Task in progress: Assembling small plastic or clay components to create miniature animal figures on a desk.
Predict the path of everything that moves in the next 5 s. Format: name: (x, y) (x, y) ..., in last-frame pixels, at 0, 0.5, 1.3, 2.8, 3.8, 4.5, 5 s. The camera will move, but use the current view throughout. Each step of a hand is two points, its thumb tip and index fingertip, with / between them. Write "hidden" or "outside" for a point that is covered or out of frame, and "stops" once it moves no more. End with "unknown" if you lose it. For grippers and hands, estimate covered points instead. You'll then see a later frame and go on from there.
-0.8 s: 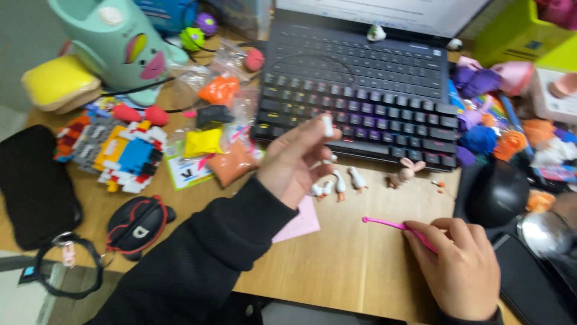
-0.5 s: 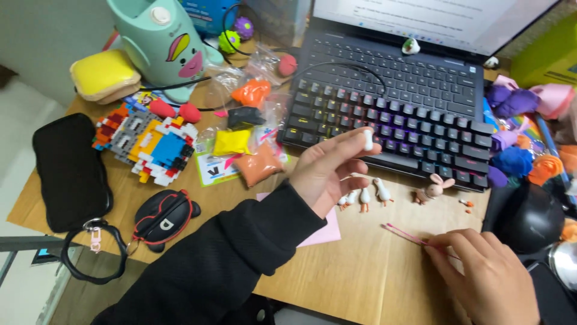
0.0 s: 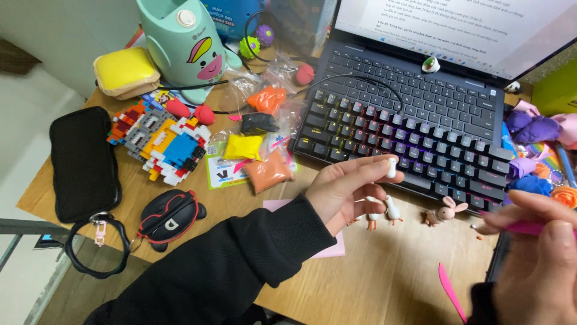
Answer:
small white clay duck figure: (391, 168) (397, 182) (408, 193) (286, 229) (416, 216) stops
thin pink sculpting tool: (536, 228) (514, 243) (491, 270) (287, 143) (479, 266) (476, 255) (476, 254)
left hand: (385, 167)/(396, 162) (392, 179)/(404, 177) (401, 190)/(414, 187) (276, 231)/(292, 220) (412, 211)/(421, 212) (412, 213)/(424, 214) (414, 212)/(427, 218)
right hand: (560, 229)/(519, 196) (496, 226)/(478, 195) (476, 248)/(476, 239) (305, 143)/(312, 137) (448, 252)/(465, 248) (442, 238)/(459, 236) (443, 239)/(463, 237)

